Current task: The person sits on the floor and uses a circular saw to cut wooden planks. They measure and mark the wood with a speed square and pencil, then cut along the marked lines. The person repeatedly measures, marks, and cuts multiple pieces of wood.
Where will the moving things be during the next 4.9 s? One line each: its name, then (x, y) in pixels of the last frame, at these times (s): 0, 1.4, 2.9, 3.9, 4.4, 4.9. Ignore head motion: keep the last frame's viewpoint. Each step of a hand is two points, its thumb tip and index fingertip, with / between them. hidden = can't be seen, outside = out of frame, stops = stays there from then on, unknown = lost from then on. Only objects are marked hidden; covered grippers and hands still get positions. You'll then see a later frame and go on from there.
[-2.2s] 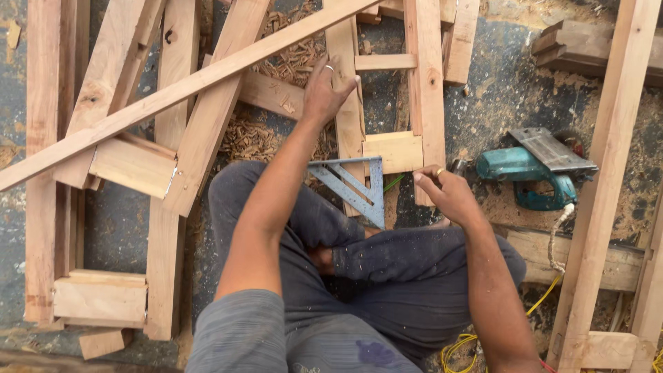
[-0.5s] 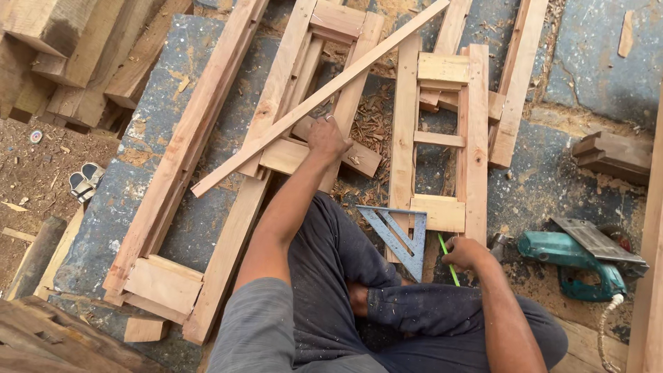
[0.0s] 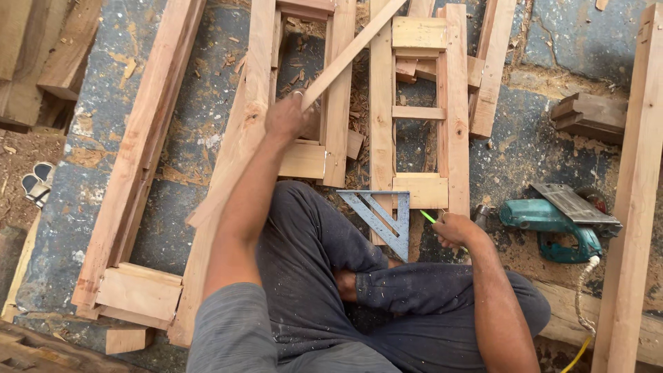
long thin wooden strip: (314, 91) (140, 86) (309, 77) (236, 70) (253, 68) (259, 71)
green pencil: (439, 227) (456, 198) (457, 185) (299, 84) stops
left hand: (310, 107)/(301, 88) (299, 75)/(295, 58) (323, 84)/(320, 72) (340, 93)/(333, 71) (337, 99)/(328, 83) (336, 102)/(330, 92)
right hand: (436, 225)/(440, 234) (445, 203)/(449, 203) (451, 186)/(452, 187) (288, 80)/(283, 71) (283, 85)/(283, 64) (280, 86)/(289, 70)

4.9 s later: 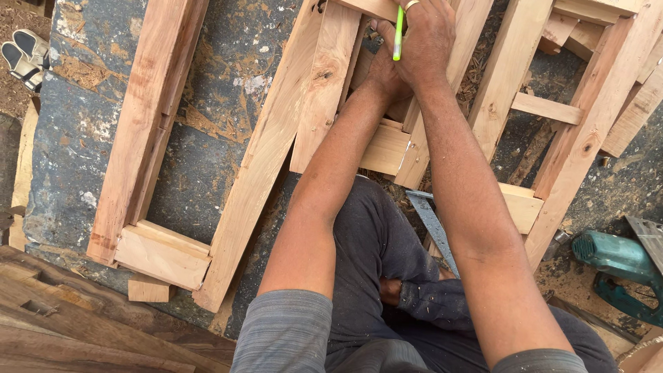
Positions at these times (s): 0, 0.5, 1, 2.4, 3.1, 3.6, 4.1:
long thin wooden strip: (370, 6) (372, 10) (396, 8) hidden hidden hidden hidden
green pencil: (399, 31) (396, 31) (395, 52) (422, 54) (424, 55) (458, 71) (567, 318)
left hand: (435, 62)/(430, 44) (440, 64)/(435, 40) (414, 31)/(446, 6) (442, 43)/(449, 60) (439, 39)/(448, 65) (458, 52)/(452, 49) unknown
right hand: (374, 26)/(396, 2) (372, 24)/(397, 11) (392, 42)/(383, 21) (409, 38)/(420, 50) (408, 37)/(417, 44) (447, 53)/(440, 48) (555, 294)/(547, 291)

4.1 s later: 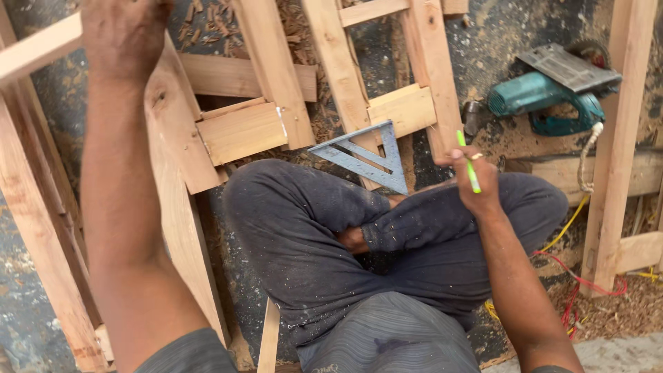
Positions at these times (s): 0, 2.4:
green pencil: (468, 162) (489, 89)
blue speed square: (370, 155) (359, 116)
right hand: (447, 147)/(446, 148) (472, 74)/(464, 86)

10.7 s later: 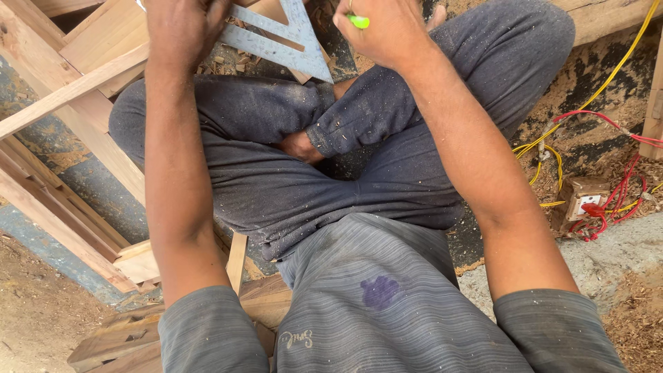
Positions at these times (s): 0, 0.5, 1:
long thin wooden strip: hidden (131, 93) (219, 1)
blue speed square: hidden (304, 50) (327, 96)
right hand: (343, 19)/(341, 16) (340, 63)/(337, 64) unknown

